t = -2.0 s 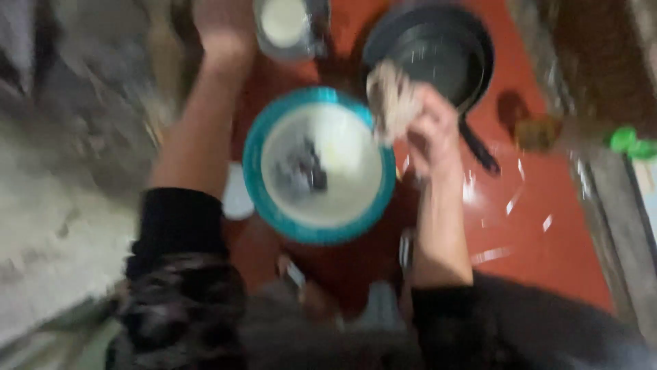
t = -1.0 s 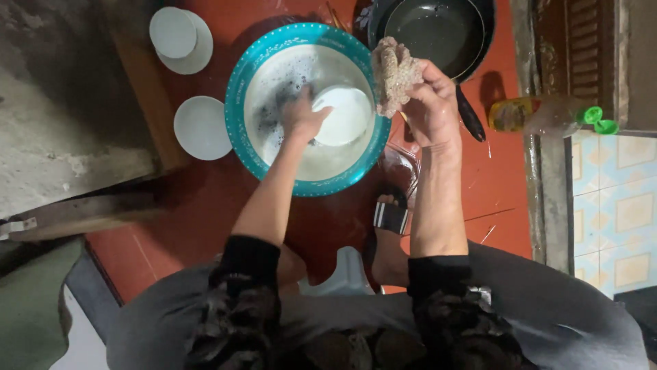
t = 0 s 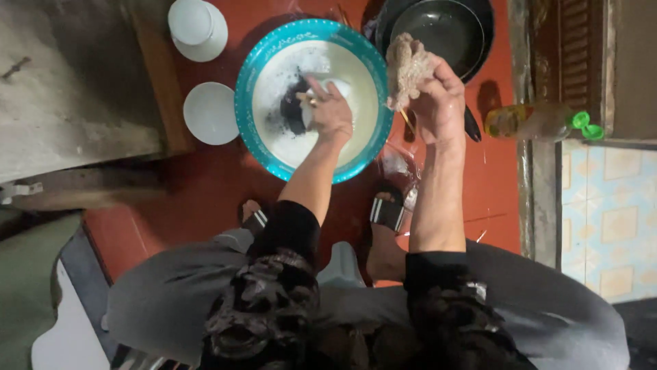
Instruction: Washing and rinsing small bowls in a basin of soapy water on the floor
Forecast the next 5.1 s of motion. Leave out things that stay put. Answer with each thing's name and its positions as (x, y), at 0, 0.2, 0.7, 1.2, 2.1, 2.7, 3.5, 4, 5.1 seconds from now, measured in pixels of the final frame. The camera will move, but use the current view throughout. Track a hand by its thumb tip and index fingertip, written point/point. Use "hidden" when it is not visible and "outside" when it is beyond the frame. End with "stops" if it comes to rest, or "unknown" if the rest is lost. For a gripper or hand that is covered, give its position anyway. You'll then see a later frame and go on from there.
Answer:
beige dishcloth: (408, 70) (412, 80) (404, 73) (399, 71) (313, 99) (317, 110) (334, 96) (335, 87) (325, 109)
large white bowl: (326, 103) (345, 103) (349, 102) (339, 107) (343, 120) (316, 91) (325, 127) (319, 104) (322, 87)
left hand: (319, 95)/(324, 97) (340, 104)/(333, 83) (332, 113)/(321, 93) (336, 103)/(318, 83) (322, 111)/(305, 100) (293, 104)/(282, 76) (311, 110)/(327, 89) (301, 98)/(294, 76) (297, 104)/(289, 80)
right hand: (424, 88)/(421, 62) (427, 93)/(424, 67) (416, 84)/(420, 51) (405, 80)/(410, 50) (318, 121)/(310, 91) (319, 109)/(320, 124) (341, 105)/(347, 95) (336, 100)/(338, 95) (322, 112)/(329, 118)

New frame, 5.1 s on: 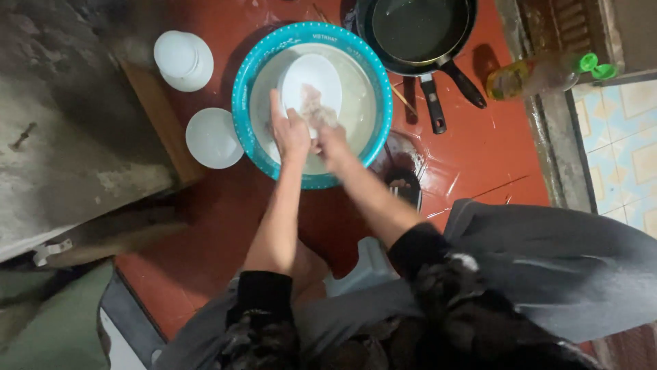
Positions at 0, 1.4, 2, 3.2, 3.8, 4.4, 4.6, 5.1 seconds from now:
beige dishcloth: (318, 113) (327, 109) (327, 100) (340, 101) (336, 103) (338, 96) (339, 83) (335, 116)
large white bowl: (311, 92) (316, 94) (310, 93) (314, 112) (299, 113) (296, 115) (300, 106) (301, 109)
left hand: (291, 114)/(277, 93) (298, 120)/(276, 103) (288, 114)/(273, 102) (297, 126)/(291, 120) (304, 124)/(304, 123) (307, 128)/(307, 125) (307, 139)/(307, 118) (306, 117)/(302, 119)
right hand: (316, 117)/(324, 122) (317, 114)/(329, 111) (326, 116)/(340, 109) (340, 117)/(342, 110) (341, 90)/(330, 89) (335, 89)/(334, 93) (340, 79)/(334, 69) (339, 85)/(321, 94)

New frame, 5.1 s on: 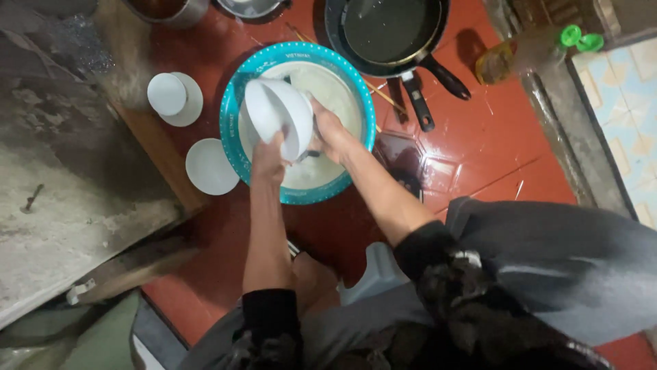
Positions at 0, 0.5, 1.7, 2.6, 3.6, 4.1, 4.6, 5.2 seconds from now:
beige dishcloth: (312, 121) (327, 121) (333, 103) (318, 91) (365, 60) (368, 65) (366, 71) (358, 70)
large white bowl: (279, 117) (288, 119) (317, 126) (295, 110) (327, 122) (309, 105) (319, 112) (313, 107)
left hand: (284, 126)/(282, 126) (275, 124)/(274, 120) (288, 129)/(279, 111) (278, 134)/(274, 113) (306, 139)/(297, 132) (315, 132)/(318, 129) (299, 124)/(291, 106) (304, 122)/(297, 104)
right hand: (310, 90)/(295, 100) (315, 98)/(308, 96) (325, 108)/(319, 94) (320, 96)/(310, 89) (368, 40)/(358, 37) (374, 44)/(364, 43) (371, 44)/(360, 46) (365, 48)/(358, 50)

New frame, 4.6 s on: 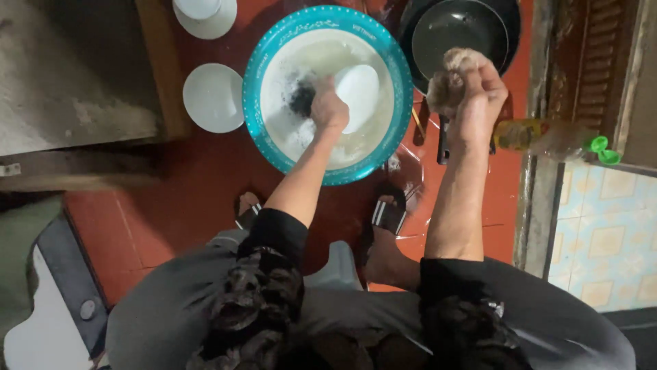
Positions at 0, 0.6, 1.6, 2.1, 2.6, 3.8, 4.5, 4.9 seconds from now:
beige dishcloth: (450, 82) (446, 78) (409, 87) (408, 86) (407, 38) (435, 81) (420, 85) (427, 90)
large white bowl: (355, 98) (357, 91) (224, 86) (228, 92) (227, 86) stops
small white bowl with pink flower: (197, 3) (197, 3) (197, 3) (197, 3) outside hidden (357, 109) (337, 107)
left hand: (334, 99)/(335, 78) (344, 100)/(347, 79) (202, 101)/(192, 97) (212, 93)/(192, 98) outside/(204, 2) (353, 120)/(368, 103) (358, 122)/(362, 131) (338, 118)/(341, 118)
right hand: (469, 59)/(459, 56) (465, 60)/(457, 59) (420, 65)/(414, 62) (417, 61)/(412, 61) (420, 20)/(412, 20) (451, 63)/(441, 54) (433, 61)/(429, 58) (443, 66)/(432, 67)

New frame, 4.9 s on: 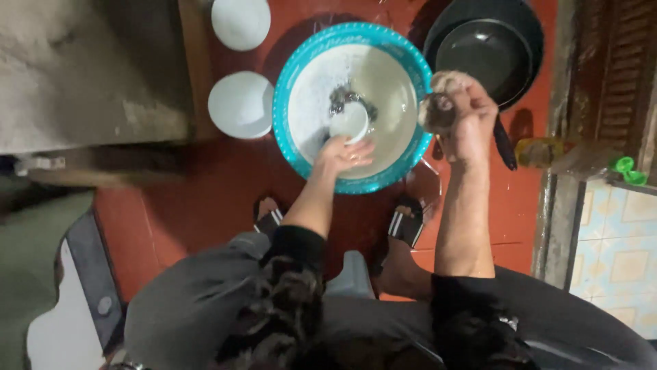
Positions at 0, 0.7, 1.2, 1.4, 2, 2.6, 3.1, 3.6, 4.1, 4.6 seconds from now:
beige dishcloth: (439, 105) (370, 111) (390, 94) (371, 112) (361, 116) (365, 119) (368, 107) (361, 109) (369, 119) (366, 112)
small white bowl with pink flower: (349, 121) (358, 98) (374, 99) (365, 99) (362, 100) (371, 100) (370, 96) (360, 99) (370, 108) (372, 100)
left hand: (350, 131)/(352, 131) (353, 91)/(347, 88) (360, 93)/(358, 82) (350, 106)/(345, 85) (356, 100)/(349, 66) (361, 101)/(350, 79) (350, 108)/(348, 79) (347, 108)/(346, 79) (352, 119)/(355, 89) (355, 110)/(353, 80)
right hand: (455, 81)/(444, 82) (358, 117)/(360, 113) (374, 98)/(383, 95) (365, 111)/(371, 112) (363, 102)/(363, 106) (369, 103)/(369, 111) (366, 101)/(374, 100) (362, 108)/(369, 106) (369, 113)/(376, 114) (367, 108)/(375, 111)

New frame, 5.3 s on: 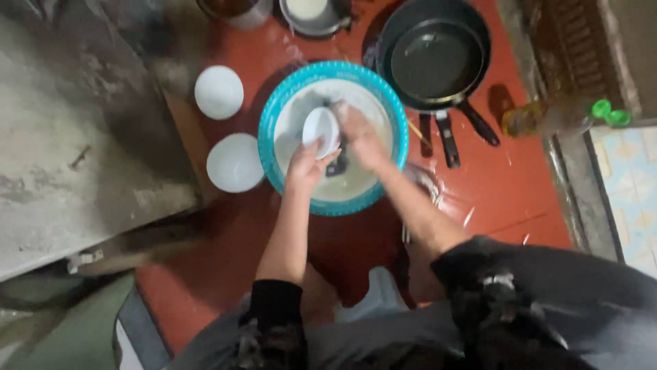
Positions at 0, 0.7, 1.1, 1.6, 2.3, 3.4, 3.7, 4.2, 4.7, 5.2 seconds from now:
beige dishcloth: (342, 115) (339, 119) (386, 137) (339, 115) (340, 107) (349, 111) (351, 107) (353, 109) (332, 137) (373, 126)
small white bowl with pink flower: (320, 133) (329, 131) (363, 137) (317, 123) (331, 132) (341, 133) (349, 143) (341, 131) (329, 122) (357, 134)
left hand: (317, 134)/(317, 129) (333, 124)/(312, 116) (371, 167)/(363, 142) (336, 138)/(326, 129) (341, 125)/(328, 122) (351, 146)/(346, 135) (354, 139)/(348, 133) (342, 137)/(337, 126) (311, 114)/(315, 109) (361, 150)/(359, 143)
right hand: (351, 117)/(346, 112) (339, 122)/(340, 103) (375, 128)/(374, 123) (345, 129)/(332, 119) (344, 109)/(341, 107) (349, 105)/(350, 108) (352, 105)/(353, 105) (352, 105)/(343, 101) (327, 124)/(343, 101) (366, 106)/(355, 108)

